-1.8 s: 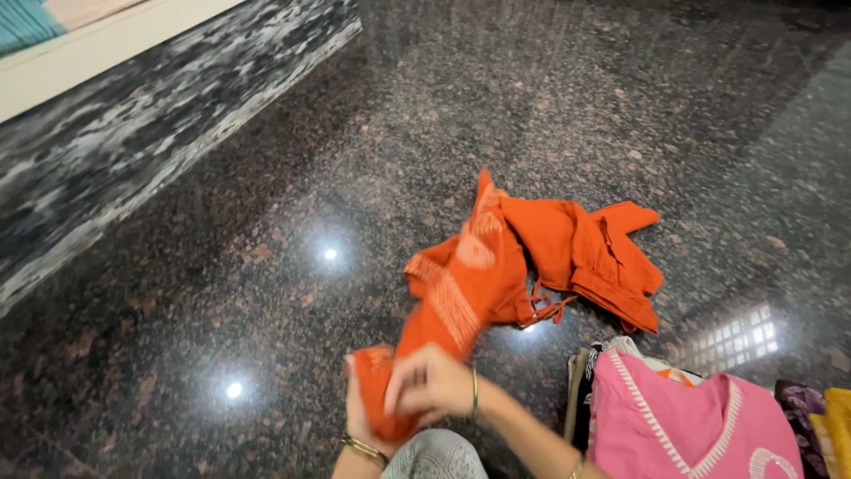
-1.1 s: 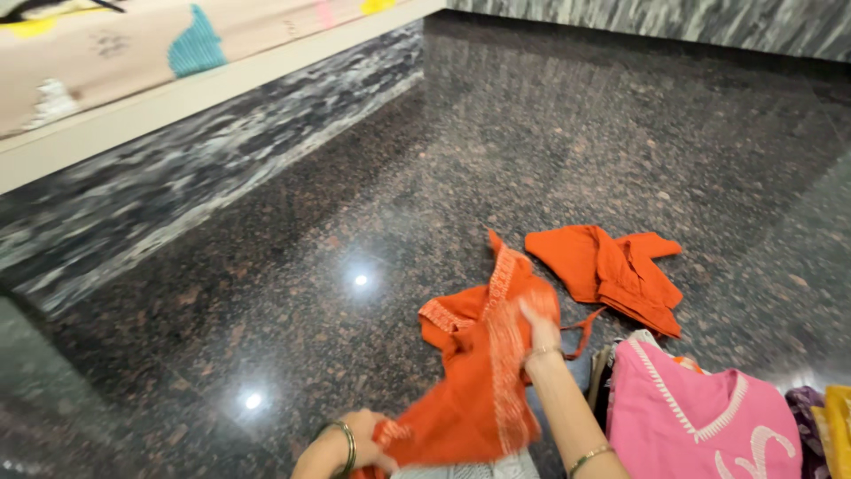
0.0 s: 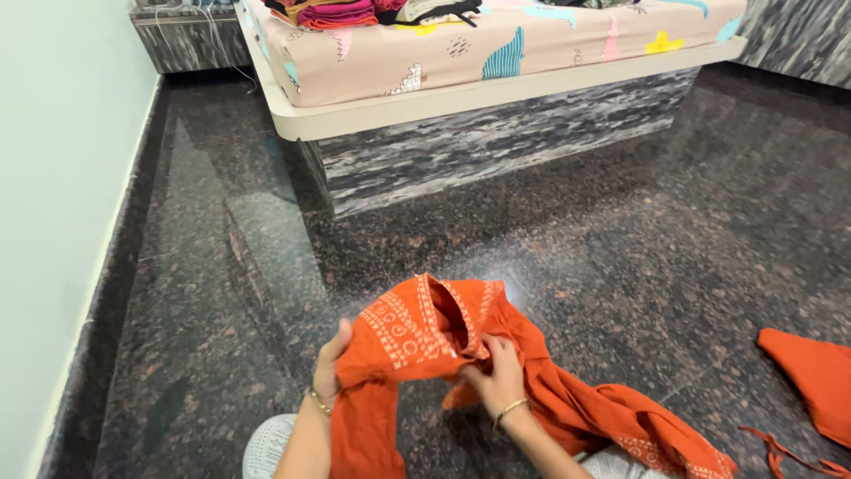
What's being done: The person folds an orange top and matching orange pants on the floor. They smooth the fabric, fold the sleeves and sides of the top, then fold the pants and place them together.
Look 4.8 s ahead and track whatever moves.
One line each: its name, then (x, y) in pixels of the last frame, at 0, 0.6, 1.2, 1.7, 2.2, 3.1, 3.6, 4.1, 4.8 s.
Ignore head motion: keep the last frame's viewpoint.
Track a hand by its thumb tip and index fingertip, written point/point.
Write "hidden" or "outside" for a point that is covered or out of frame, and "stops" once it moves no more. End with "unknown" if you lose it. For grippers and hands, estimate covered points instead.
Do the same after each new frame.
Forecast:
orange top with white print: (485, 366) (457, 350) (473, 408) (486, 394) (490, 446) (526, 437) (489, 447) (490, 442) (484, 437)
left hand: (347, 327)/(388, 320) (335, 279)/(352, 290) (477, 328)/(478, 332) (448, 308)/(443, 321) (529, 370)/(544, 376) (453, 370)/(454, 362) (488, 399)/(487, 338) (476, 395)/(490, 343) (474, 386)/(466, 366)
right hand: (469, 370)/(483, 342) (582, 262)/(582, 260) (514, 328)/(512, 339) (688, 365)/(675, 341) (556, 388)/(562, 384) (650, 381)/(649, 371) (524, 399)/(526, 383) (544, 393)/(518, 385) (538, 386)/(506, 366)

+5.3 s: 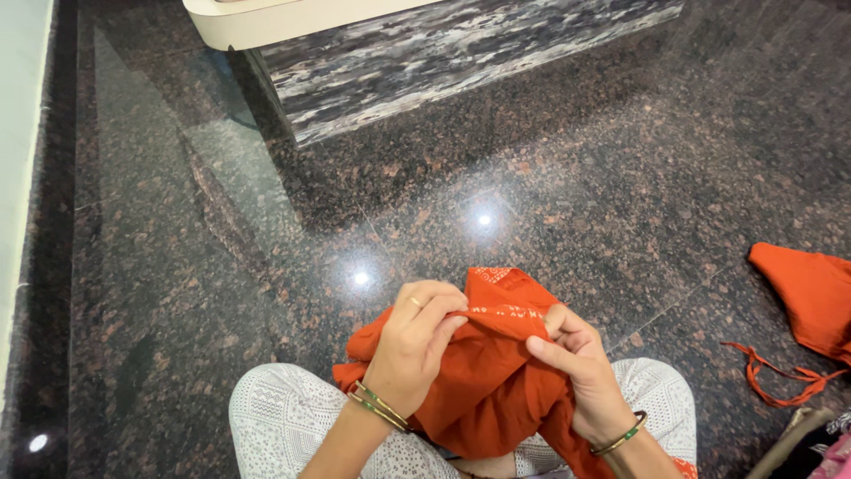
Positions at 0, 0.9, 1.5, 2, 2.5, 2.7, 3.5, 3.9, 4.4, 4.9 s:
orange top with white print: (481, 379) (477, 386) (468, 348) (453, 237) (459, 139) (473, 166) (484, 206) (504, 88) (341, 275) (335, 331)
left hand: (459, 319)/(460, 307) (430, 347)/(482, 339) (333, 268)/(376, 218) (312, 143)/(346, 158) (362, 155)/(362, 157) (319, 108)/(334, 115) (351, 126)/(365, 148) outside (84, 201)/(50, 185) (56, 299)/(20, 286)
right hand: (533, 336)/(547, 337) (522, 336)/(514, 313) (562, 334)/(585, 265) (624, 147)/(602, 136) (632, 122)/(599, 88) (659, 99)/(644, 92) (697, 96)/(671, 85) outside (509, 286)/(508, 267) (523, 267)/(497, 255)

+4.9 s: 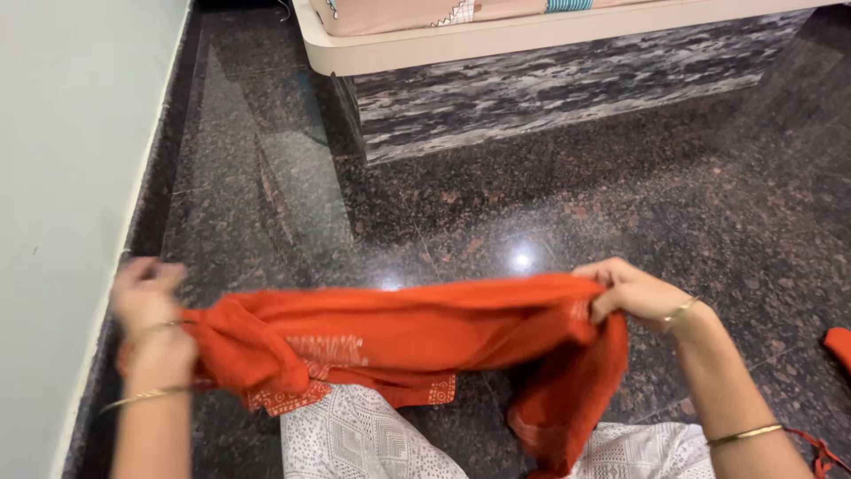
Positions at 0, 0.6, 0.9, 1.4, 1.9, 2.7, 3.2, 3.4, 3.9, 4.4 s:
orange top with white print: (406, 333) (473, 369) (492, 359) (486, 402) (476, 425) (457, 415) (469, 399) (471, 398) (476, 399) (479, 403)
left hand: (182, 267)/(158, 252) (445, 312)/(434, 314) (462, 333)/(451, 336) (483, 386)/(472, 379) (471, 384)/(457, 376) (435, 416)/(424, 416) (469, 355)/(463, 362) (474, 349)/(465, 354) (477, 370)/(472, 359) (486, 376)/(482, 359)
right hand: (597, 300)/(569, 283) (633, 306)/(621, 291) (692, 287)/(689, 259) (514, 392)/(518, 400) (509, 410)/(512, 409) (476, 428)/(467, 413) (507, 373)/(523, 376) (509, 378)/(501, 382) (506, 381)/(498, 369) (506, 377)/(500, 368)

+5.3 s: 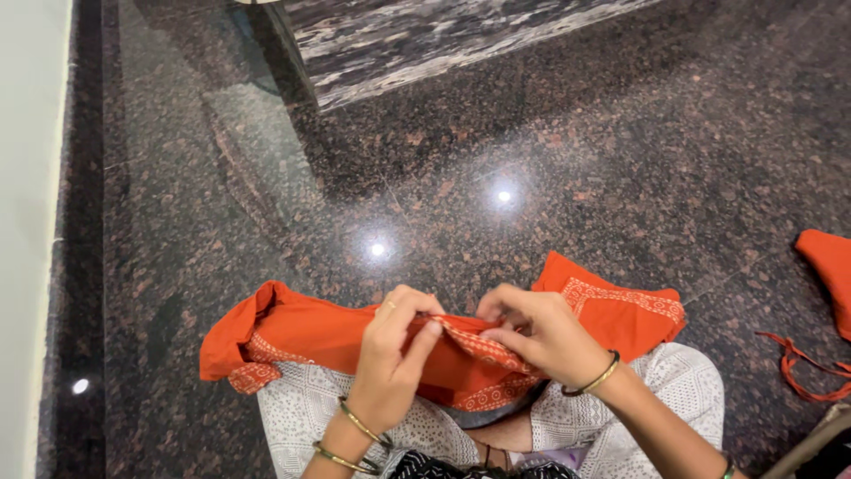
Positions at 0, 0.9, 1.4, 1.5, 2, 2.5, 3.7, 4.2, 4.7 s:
orange top with white print: (455, 353) (450, 348) (449, 360) (443, 360) (450, 350) (485, 357) (473, 346) (477, 352) (479, 351)
left hand: (437, 323)/(437, 316) (425, 315)/(419, 312) (398, 301)/(396, 299) (395, 295)/(389, 296) (400, 305)/(396, 301) (496, 300)/(489, 277) (471, 327)/(473, 315) (467, 317)/(467, 308) (463, 296)/(462, 292)
right hand: (489, 330)/(489, 317) (535, 317)/(538, 313) (545, 311)/(557, 320) (555, 333)/(566, 334) (573, 293)/(585, 298) (549, 300)/(546, 292) (727, 405)/(708, 387) (676, 377)/(675, 365) (697, 375)/(684, 359)

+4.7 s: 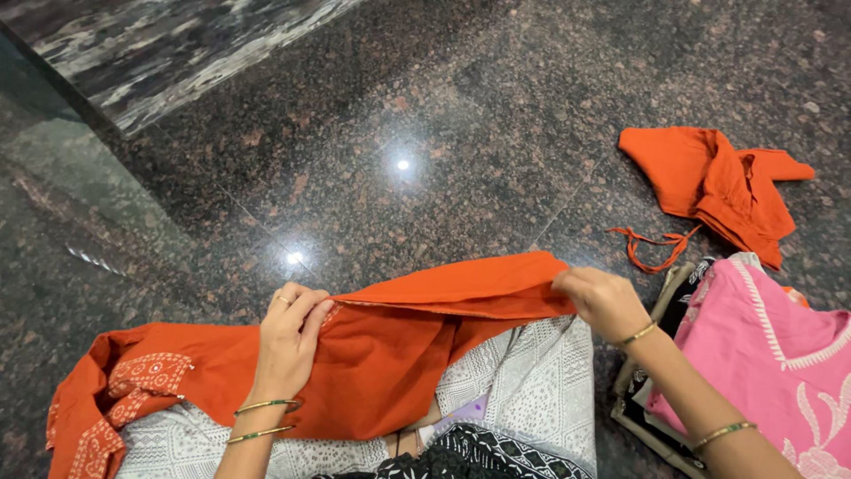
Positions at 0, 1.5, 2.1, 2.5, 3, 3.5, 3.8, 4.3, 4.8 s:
orange top with white print: (366, 353) (283, 333) (304, 279) (343, 272) (266, 375) (313, 363) (367, 294) (418, 316) (445, 301)
left hand: (327, 304)/(325, 300) (76, 278)/(76, 278) (104, 251)/(116, 255) (193, 218)/(204, 235) (292, 264)/(297, 265) (205, 316)/(186, 313) (141, 338)/(144, 339) (314, 260)/(320, 240) (290, 241)/(290, 232)
right hand: (573, 295)/(559, 285) (513, 204)/(515, 190) (535, 31)/(519, 23) (514, 23)/(503, 23) (302, 251)/(312, 266) (377, 209)/(392, 213) (520, 52)/(510, 77) (596, 194)/(591, 206) (676, 220)/(663, 224)

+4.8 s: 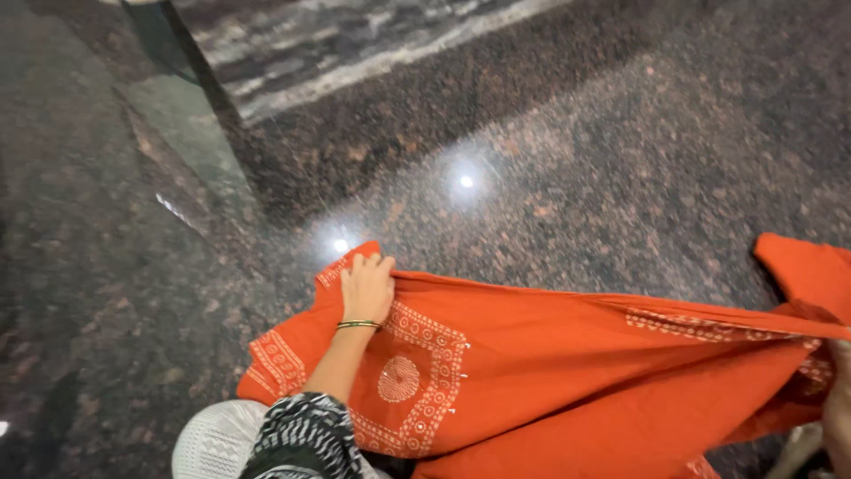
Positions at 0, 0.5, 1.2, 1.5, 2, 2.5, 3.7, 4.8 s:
orange top with white print: (539, 373) (447, 175) (202, 313) (163, 320) (199, 264) (65, 293) (257, 381) (313, 367)
left hand: (389, 276)/(391, 267) outside outside outside outside outside outside/(252, 442) (469, 462)/(443, 385)
right hand: (832, 339)/(809, 338) (658, 131)/(661, 138) (566, 105)/(557, 92) (484, 97)/(481, 74) (432, 98)/(432, 91) (424, 220)/(411, 205) (597, 296)/(592, 292) (585, 289)/(600, 288)

